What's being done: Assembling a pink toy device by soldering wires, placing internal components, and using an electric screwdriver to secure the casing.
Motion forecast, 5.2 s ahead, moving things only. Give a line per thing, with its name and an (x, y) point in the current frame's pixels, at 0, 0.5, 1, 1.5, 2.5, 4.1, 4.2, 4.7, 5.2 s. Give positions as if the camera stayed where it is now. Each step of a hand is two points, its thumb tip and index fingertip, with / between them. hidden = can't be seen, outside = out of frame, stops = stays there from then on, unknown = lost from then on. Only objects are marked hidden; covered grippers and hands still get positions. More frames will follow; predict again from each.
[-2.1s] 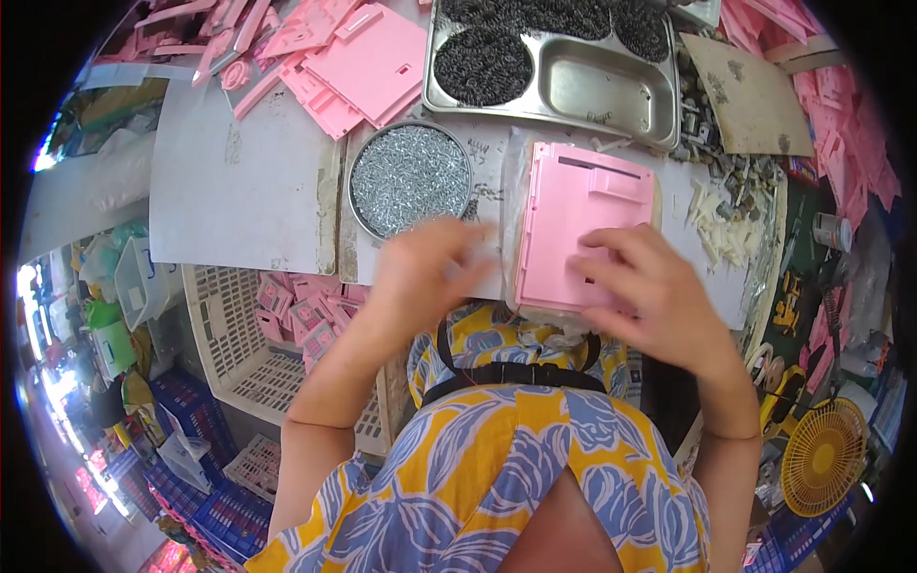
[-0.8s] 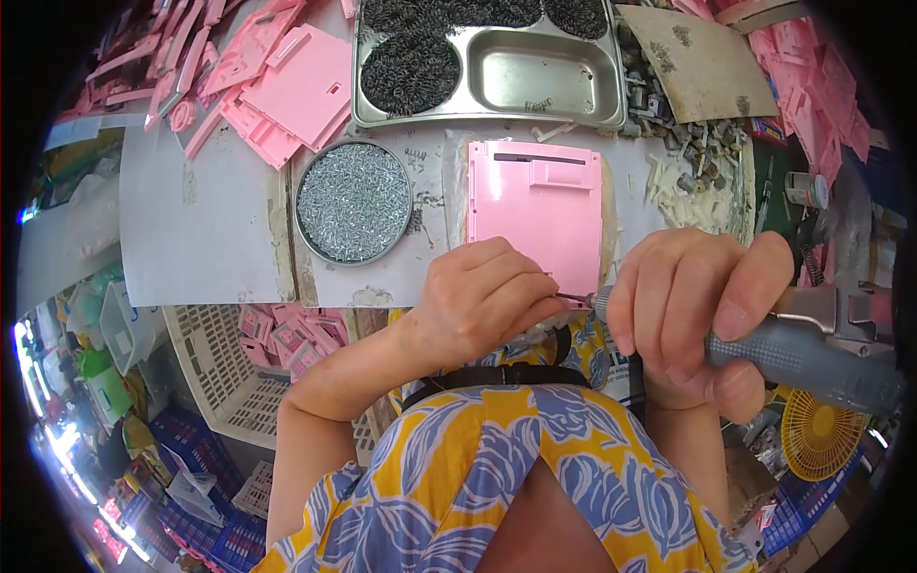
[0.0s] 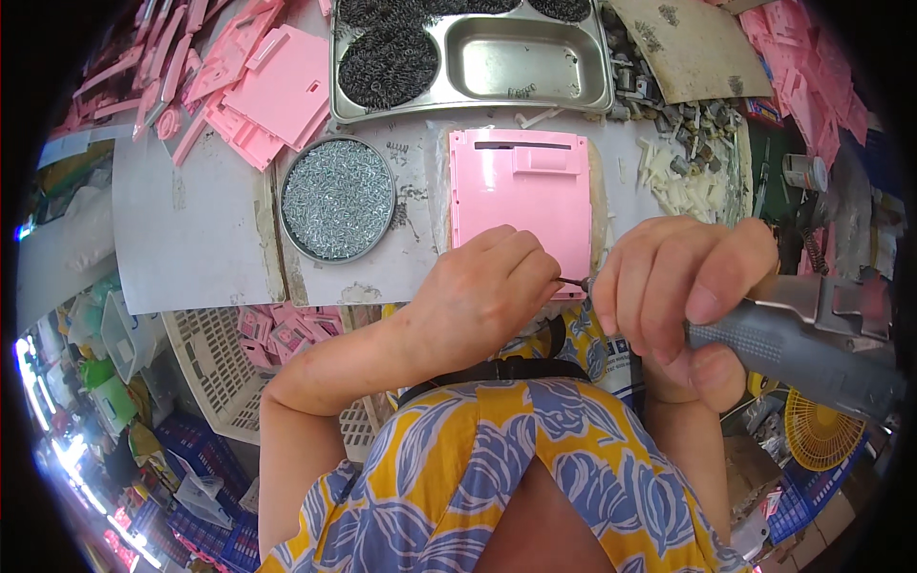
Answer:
gray electric screwdriver: (774, 344) (765, 355) (717, 388) (771, 373) (771, 365) (792, 244) (793, 295) (786, 313) (758, 140)
left hand: (544, 291)/(542, 279) (563, 301)/(548, 287) (558, 283)/(538, 270) (573, 299)/(573, 287) (574, 285)/(565, 277) (432, 217)/(425, 208) (514, 258)/(520, 246) (549, 267)/(553, 254) (532, 221)/(506, 229)
right hand: (691, 381)/(708, 293) (680, 375)/(685, 295) (612, 354)/(628, 332) (698, 402)/(712, 328) (736, 407)/(754, 319) (743, 266)/(728, 183) (765, 339)/(763, 240) (724, 363)/(735, 270) (663, 121)/(668, 94)

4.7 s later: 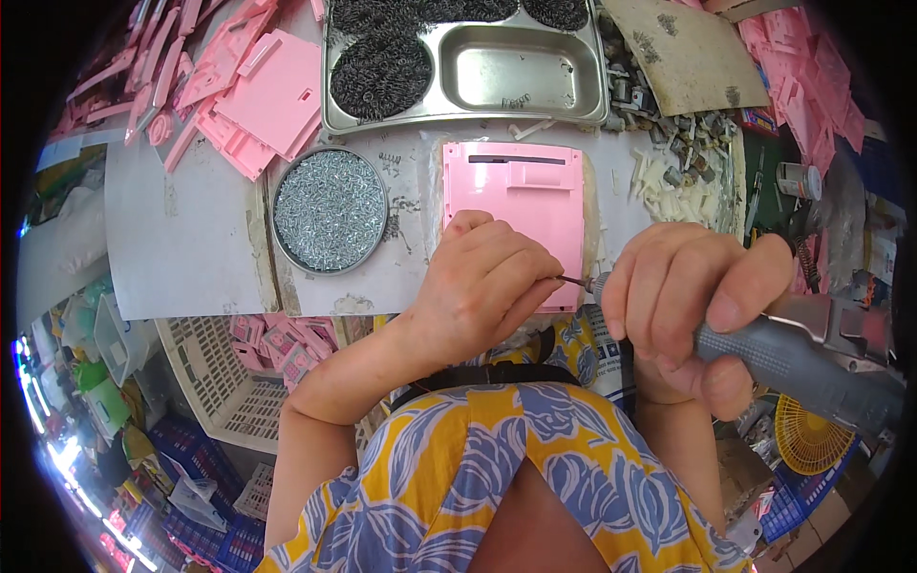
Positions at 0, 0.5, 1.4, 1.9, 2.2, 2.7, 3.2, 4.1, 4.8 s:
gray electric screwdriver: (781, 355) (764, 167) (798, 225) (805, 236) (764, 148) (773, 171) (656, 146) (524, 133) (501, 200)
left hand: (545, 282)/(550, 271) (530, 235)/(503, 244) (577, 211)/(564, 205) (576, 223)/(570, 224) (528, 230)/(513, 227) (538, 231)/(537, 222) (460, 212)/(450, 190) (453, 230)/(445, 222) (449, 251)/(440, 237)
right hand: (717, 401)/(735, 309) (669, 143)/(676, 115) (778, 280)/(778, 159) (787, 287)/(780, 182) (677, 135)/(677, 90) (730, 180)/(711, 115) (582, 194)/(560, 101) (513, 252)/(469, 110) (476, 302)/(471, 175)

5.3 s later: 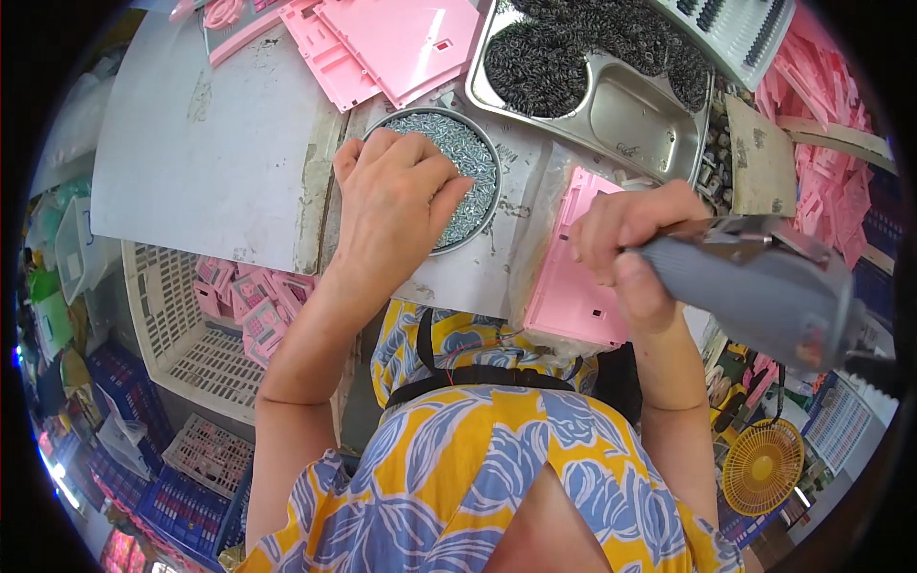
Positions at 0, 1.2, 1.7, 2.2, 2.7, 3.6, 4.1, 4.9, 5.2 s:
closed pink toy casing: (587, 264) (600, 248) (611, 261) (241, 380) hidden hidden hidden hidden hidden
gray electric screwdriver: (738, 286) (684, 439) (831, 423) (842, 325) (845, 354) hidden hidden hidden hidden
open pink casing with circuit board: hidden hidden hidden hidden hidden (619, 117) (594, 257) (603, 247) (605, 247)
left hand: (460, 183)/(446, 183) (524, 295)/(551, 280) (650, 250)/(663, 214) (222, 323)/(210, 303) unknown
right hand: (613, 263)/(634, 227) (570, 407)/(586, 383) (794, 462)/(818, 403) (819, 343)/(812, 279) (815, 358)/(809, 297) (722, 244)/(661, 156) (641, 263)/(647, 264) (600, 445)/(603, 416) (589, 354)/(603, 318)

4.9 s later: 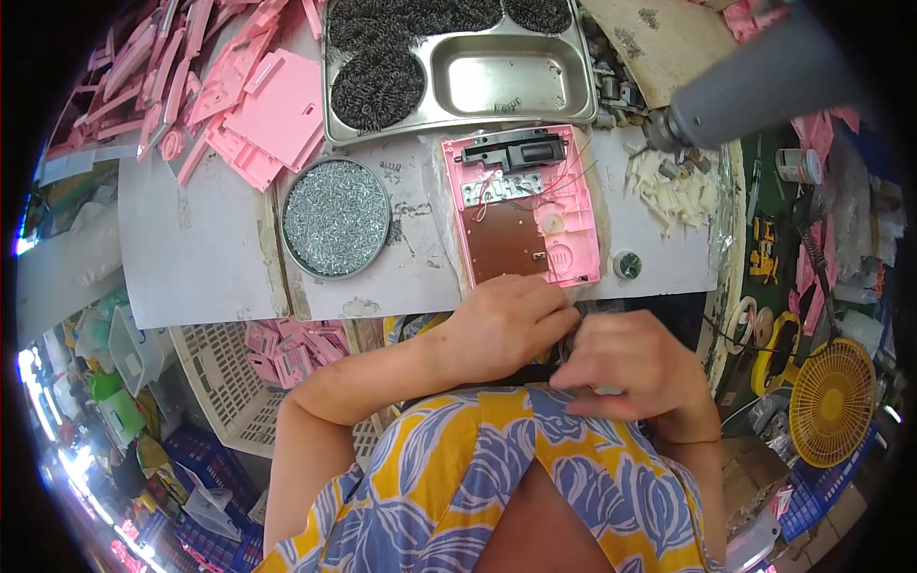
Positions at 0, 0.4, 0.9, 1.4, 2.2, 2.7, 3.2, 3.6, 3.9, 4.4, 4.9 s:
white plastic latch piece: hidden hidden hidden hidden hidden hidden hidden (667, 147) (685, 162) (546, 59) (604, 259)
left hand: (547, 342)/(576, 309) (511, 319)/(517, 303) (474, 356)/(470, 347) (484, 310)/(488, 294) (471, 311)/(476, 294) (467, 310)/(473, 292) (468, 313)/(473, 295) (507, 105)/(496, 96) (506, 98)/(503, 86) (508, 75)/(498, 94) (492, 221)/(509, 230)
right hand: (575, 422)/(565, 388) (555, 325)/(554, 282) (494, 308)/(498, 294) (656, 86)/(659, 76) unknown

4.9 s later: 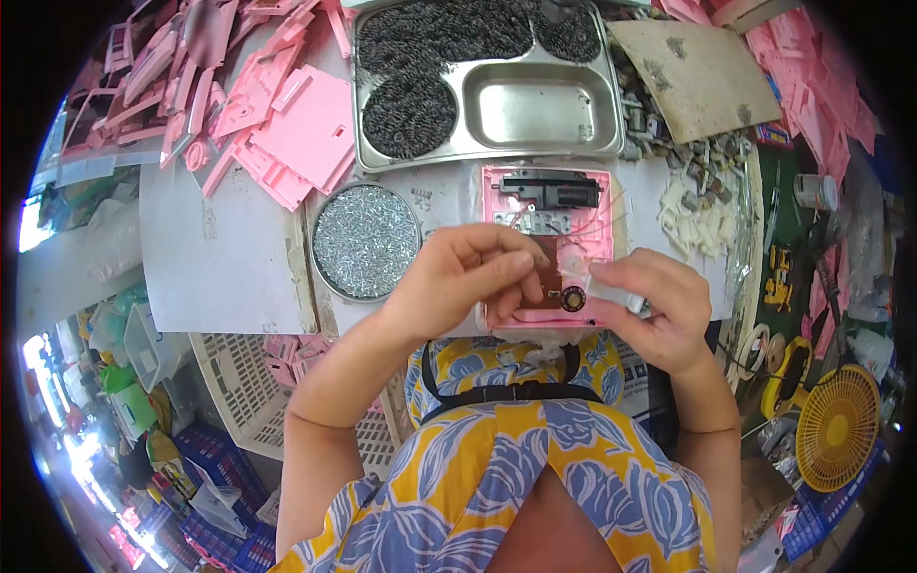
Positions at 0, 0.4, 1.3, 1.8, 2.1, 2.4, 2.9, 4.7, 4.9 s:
white plastic latch piece: (628, 298) (577, 353) (614, 271) (585, 267) (581, 268) (584, 268) (589, 269) hidden (590, 266)
left hand: (524, 257)/(539, 264) (550, 325)/(554, 337) (547, 310)/(559, 298) (546, 325)/(564, 302) (555, 335)/(572, 283) (551, 336)/(584, 268) (565, 316)/(590, 263) (616, 267)/(632, 255) (585, 308)/(605, 294)
right hand: (590, 305)/(595, 272) (580, 361)/(560, 331) (638, 294)/(643, 269) (621, 281)/(618, 262) (607, 281)/(605, 259) (601, 289)/(597, 264) (726, 195)/(729, 172) (653, 311)/(651, 277) (655, 310)/(652, 274)

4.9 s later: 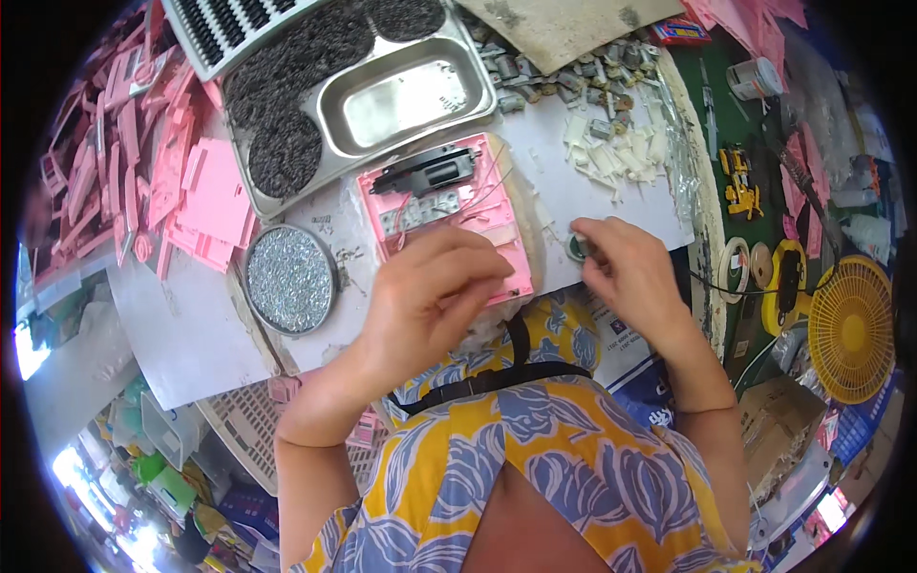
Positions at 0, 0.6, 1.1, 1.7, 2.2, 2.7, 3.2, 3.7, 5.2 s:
small gray motor: hidden (533, 280) (532, 288) (520, 307) (545, 256) (533, 214) (492, 198) (463, 207) hidden
left hand: (489, 285)/(501, 263) (510, 311)/(501, 270) (508, 310)/(496, 274) (492, 314)/(488, 301) (471, 217)/(459, 200) (460, 221)/(454, 212) (428, 227)/(420, 218) (440, 226)/(434, 209) (452, 227)/(453, 218)
right hand: (594, 257)/(578, 220) (533, 310)/(513, 250) (528, 310)/(517, 257) (524, 319)/(525, 297) (548, 269)/(556, 244) (535, 231)/(541, 200) (506, 207)/(506, 181) (465, 221)/(462, 206) (780, 188)/(781, 182)

